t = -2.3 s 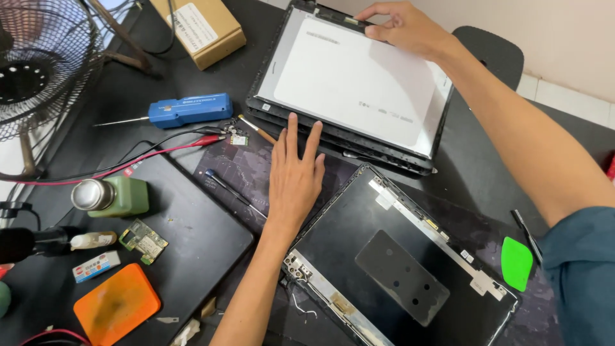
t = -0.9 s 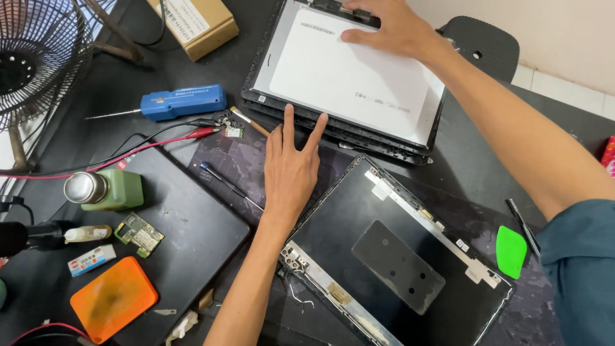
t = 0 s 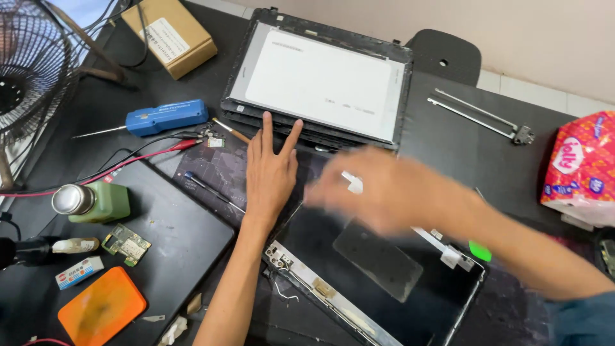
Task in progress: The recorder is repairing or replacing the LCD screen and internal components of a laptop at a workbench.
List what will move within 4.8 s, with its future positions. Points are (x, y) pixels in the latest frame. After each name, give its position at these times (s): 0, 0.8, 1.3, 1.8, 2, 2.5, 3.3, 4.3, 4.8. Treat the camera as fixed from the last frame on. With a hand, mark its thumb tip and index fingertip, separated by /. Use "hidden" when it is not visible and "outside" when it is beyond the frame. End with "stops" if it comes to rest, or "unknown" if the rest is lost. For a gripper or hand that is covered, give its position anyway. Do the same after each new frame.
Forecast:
black laptop lid back cover: (377, 261) (377, 261) (377, 261) (367, 261) (362, 263) (350, 187) (388, 224) (390, 288) (383, 262)
dark metal tweezers: (494, 217) (494, 217) (494, 217) (494, 217) (494, 217) (494, 217) (494, 217) (504, 219) (493, 189)
left hand: (292, 153)/(298, 121) (293, 149)/(295, 133) (319, 198)/(313, 185) (329, 202)/(316, 172) (323, 201)/(322, 191) (233, 208)/(238, 210) (178, 249)/(187, 220) (333, 207)/(336, 196) (298, 204)/(297, 189)

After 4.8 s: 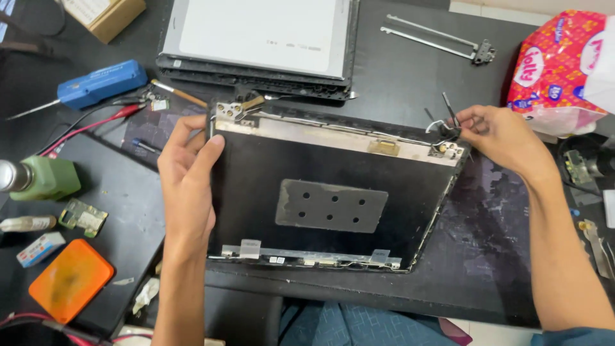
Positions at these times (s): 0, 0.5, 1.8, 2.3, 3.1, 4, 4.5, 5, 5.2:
dark metal tweezers: (453, 115) (507, 105) (478, 126) (478, 129) (346, 127) (357, 123) (391, 137) stops
left hand: (221, 140)/(217, 124) (223, 137)/(217, 119) (263, 133)/(262, 110) (266, 132)/(264, 128) (278, 141)/(267, 123) (286, 145)/(278, 113) (326, 156)/(334, 146) (329, 156)/(336, 146) (331, 152)/(338, 143)
right hand: (461, 137)/(459, 123) (504, 102)/(505, 89) (471, 130)/(483, 125) (470, 132)/(484, 127) (340, 133)/(344, 121) (354, 129)/(360, 117) (385, 142)/(392, 133) stops

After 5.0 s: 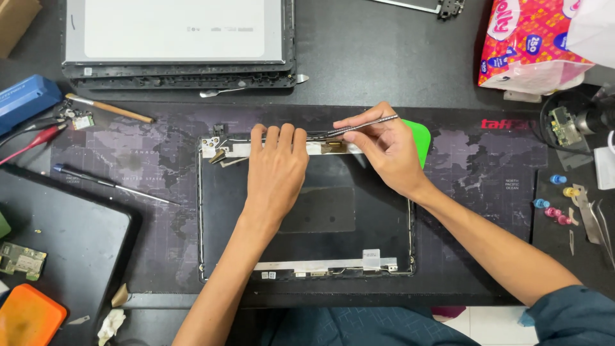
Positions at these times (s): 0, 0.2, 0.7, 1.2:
dark metal tweezers: (357, 127) (355, 125) (369, 121) (429, 118)
left hand: (290, 153)/(297, 141) (292, 149)/(298, 138) (290, 154)/(301, 138) (339, 149)/(341, 125)
right hand: (351, 133)/(355, 124) (351, 132)/(354, 123) (361, 129)/(368, 117) (417, 125)/(428, 115)

